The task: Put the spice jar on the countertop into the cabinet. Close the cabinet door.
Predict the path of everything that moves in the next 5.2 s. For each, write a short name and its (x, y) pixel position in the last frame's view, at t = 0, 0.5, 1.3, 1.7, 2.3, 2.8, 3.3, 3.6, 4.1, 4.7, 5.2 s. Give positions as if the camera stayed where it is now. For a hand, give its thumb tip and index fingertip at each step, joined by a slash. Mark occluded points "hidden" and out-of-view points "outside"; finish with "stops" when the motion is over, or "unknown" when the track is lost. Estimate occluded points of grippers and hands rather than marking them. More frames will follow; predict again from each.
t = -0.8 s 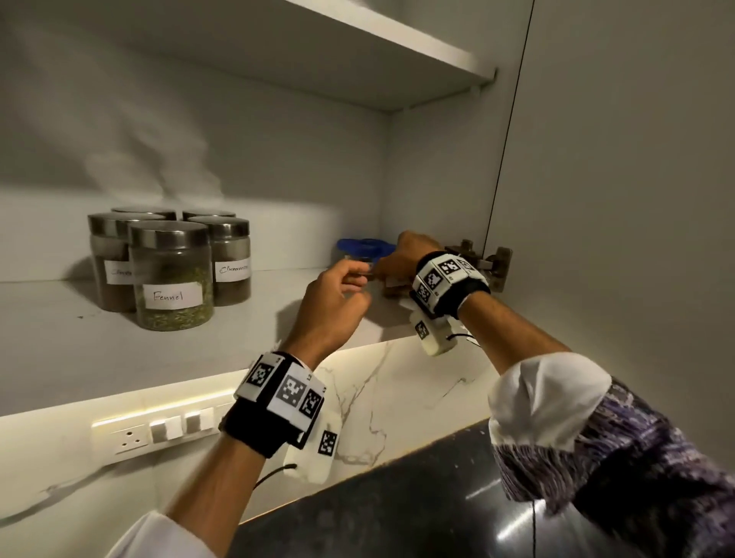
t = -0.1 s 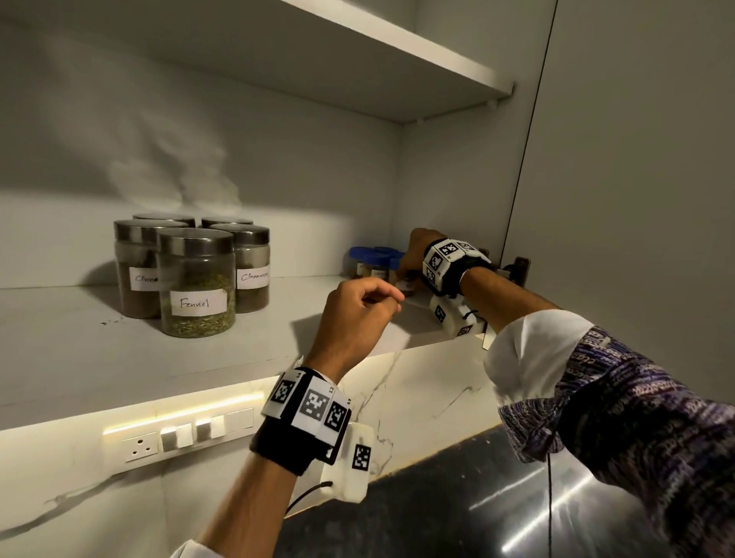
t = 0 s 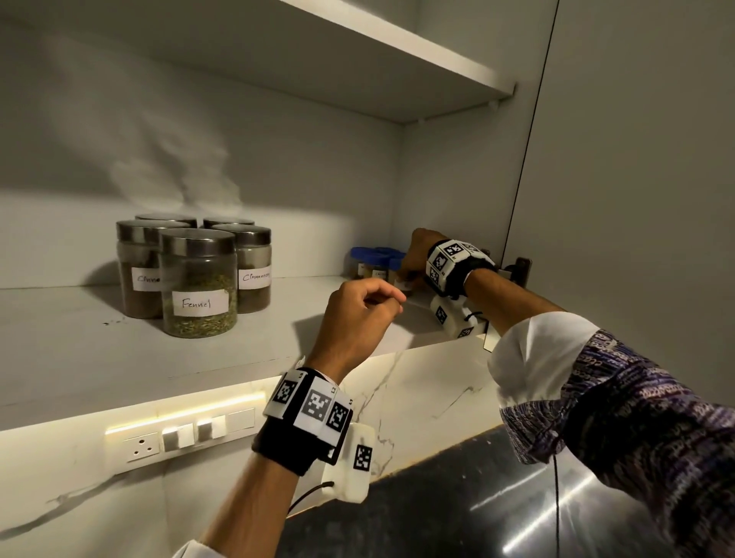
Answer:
small blue-lidded spice jar: (401, 274) (416, 279) (640, 359) (640, 359) (640, 359) hidden hidden hidden hidden hidden hidden
brown cabinet door with white inside: (639, 196) (639, 196) (639, 196) (639, 196) (695, 263) (463, 178) (415, 169) (393, 189) (294, 225) stops
left hand: (393, 300)/(405, 299) (395, 303)/(407, 304) (700, 465)/(708, 442) outside outside outside/(285, 538) (179, 406)/(169, 388) (166, 392)/(155, 368) outside unknown
right hand: (399, 276)/(414, 261) (401, 267)/(410, 261) outside outside unknown

